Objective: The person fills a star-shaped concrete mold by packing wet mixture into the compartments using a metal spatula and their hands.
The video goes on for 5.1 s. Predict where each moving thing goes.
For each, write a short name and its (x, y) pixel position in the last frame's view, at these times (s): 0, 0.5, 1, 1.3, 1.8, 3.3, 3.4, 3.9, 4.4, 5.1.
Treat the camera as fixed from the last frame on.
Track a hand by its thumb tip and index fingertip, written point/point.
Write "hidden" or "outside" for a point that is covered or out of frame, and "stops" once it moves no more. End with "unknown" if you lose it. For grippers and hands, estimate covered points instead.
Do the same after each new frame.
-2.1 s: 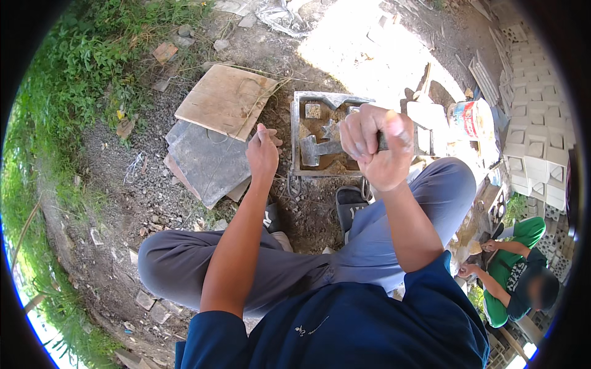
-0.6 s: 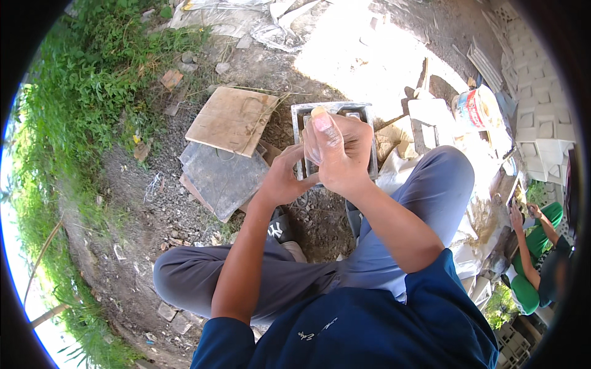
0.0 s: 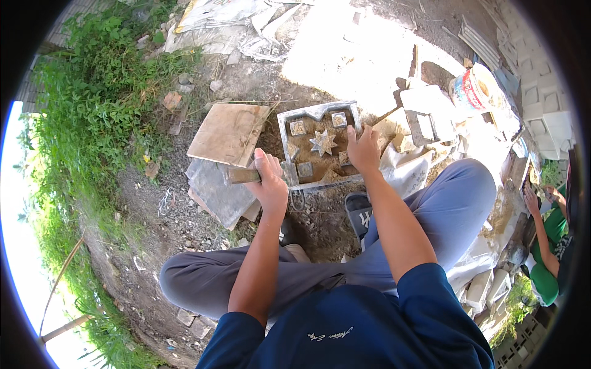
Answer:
metal spatula with wooden handle: (259, 173) (255, 187) (268, 181) (266, 183) (271, 175) (281, 143) (277, 140) (278, 150) (275, 142) (286, 151)
left hand: (258, 151)/(264, 170) (255, 161)/(262, 186) (269, 159)/(274, 180) (274, 152)/(276, 175) (274, 153)/(274, 177) (290, 123)/(280, 148) (286, 122)/(277, 146) (290, 129)/(280, 152) (269, 118)/(271, 148) (302, 136)/(292, 160)
right hand: (349, 125)/(363, 125) (352, 128)/(363, 135) (352, 129)/(361, 138) stops

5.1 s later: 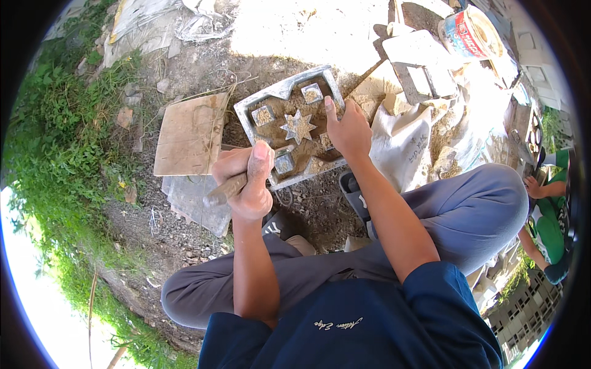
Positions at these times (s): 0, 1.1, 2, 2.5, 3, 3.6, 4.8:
metal spatula with wooden handle: (249, 174) (297, 166) (306, 175) (310, 173) (296, 179) (292, 193) (306, 175)
left hand: (263, 151)/(261, 179) (232, 228)/(297, 164) (251, 259)/(303, 186) (264, 260)/(307, 187) (235, 264)/(291, 186) (242, 279)/(294, 196) (269, 227)/(304, 169)
right hand: (330, 100)/(347, 107) (342, 94)/(342, 109) stops

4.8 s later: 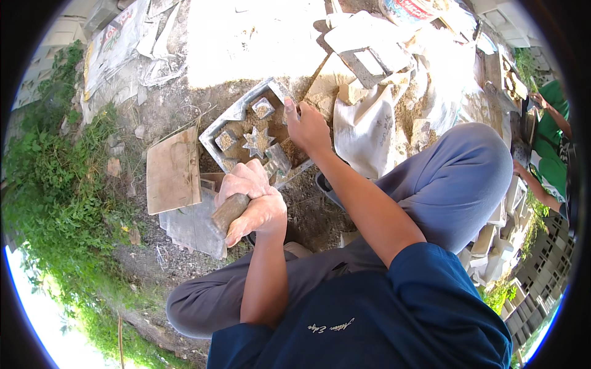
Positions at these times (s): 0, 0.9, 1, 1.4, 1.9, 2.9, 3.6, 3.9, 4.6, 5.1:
metal spatula with wooden handle: (253, 186) (254, 186) (259, 176) (257, 176) (252, 171) (274, 193) (264, 192) (256, 192) (251, 198) (248, 202)
left hand: (225, 236)/(256, 181) (248, 222)/(263, 177) (253, 218)/(265, 176) (251, 209)/(260, 177) (263, 174)/(263, 160) (284, 185)/(245, 150) (287, 186)/(246, 151) (289, 188)/(249, 150) (286, 186)/(239, 152) (286, 190)/(233, 158)
right hand: (289, 102)/(301, 116) (288, 102)/(300, 117) (289, 104)/(301, 118) (288, 102)/(301, 118) (257, 132)/(231, 129) (248, 197)/(267, 194) (242, 193)/(268, 192) (236, 187)/(261, 189) (232, 192)/(264, 191) (216, 194)/(250, 192)

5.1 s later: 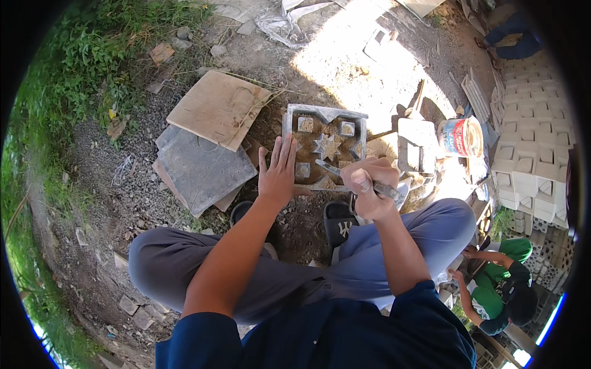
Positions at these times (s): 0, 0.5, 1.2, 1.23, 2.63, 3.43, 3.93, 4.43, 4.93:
metal spatula with wooden handle: (356, 179) (343, 170) (365, 151) (365, 150) (359, 103) (345, 93) (351, 95) (355, 103) (395, 113)
left hand: (310, 196)/(292, 141) (308, 193)/(291, 138) (309, 195)/(294, 140) (309, 195)/(298, 141) (326, 159)/(301, 122) stops
right hand: (345, 155)/(351, 174) (327, 152)/(332, 169) (426, 134)/(389, 153) (433, 137)/(391, 152) (426, 102)/(388, 125) (390, 87)/(371, 117) (402, 94)/(383, 123) (392, 88)/(376, 119) (469, 127)/(429, 133)

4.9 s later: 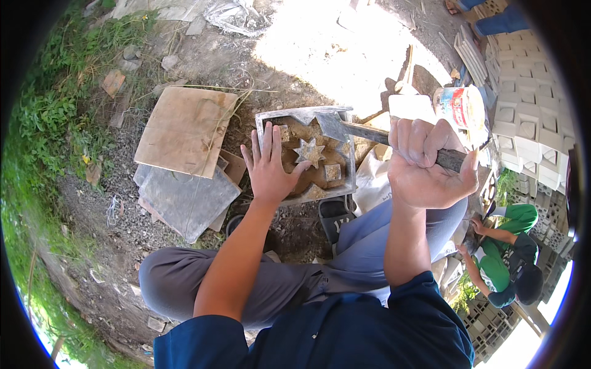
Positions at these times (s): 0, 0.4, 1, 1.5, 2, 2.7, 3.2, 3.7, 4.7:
metal spatula with wooden handle: (386, 138) (390, 140) (358, 127) (351, 121) (355, 124) (356, 123) (362, 133) (363, 135) (394, 163)
right hand: (484, 164)/(431, 163) (469, 141)/(427, 156) (423, 112)/(388, 135) (402, 93)/(375, 120) (395, 93)/(372, 112) (367, 88)/(364, 117) (378, 102)/(369, 127) (375, 113)/(369, 130) (471, 166)/(416, 190)

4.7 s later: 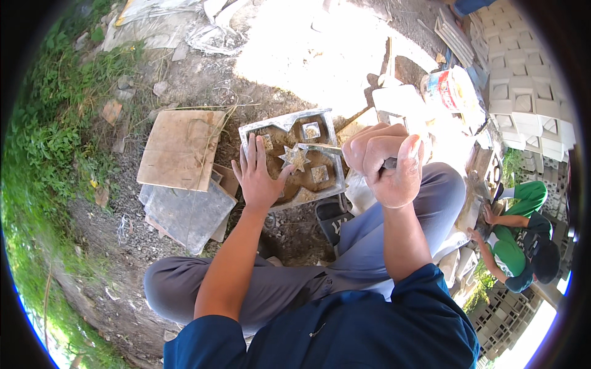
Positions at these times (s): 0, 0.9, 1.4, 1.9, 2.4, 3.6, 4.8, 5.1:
metal spatula with wooden handle: (347, 153) (343, 147) (339, 146) (338, 149) (341, 144) (334, 144) (338, 153) (332, 144)
right hand: (428, 140)/(383, 178) (392, 137)/(379, 174) (376, 123)/(374, 167) (356, 142)/(374, 175) (349, 117)/(370, 159) (327, 125)/(357, 154) (396, 141)/(373, 171) (365, 124)/(362, 158)

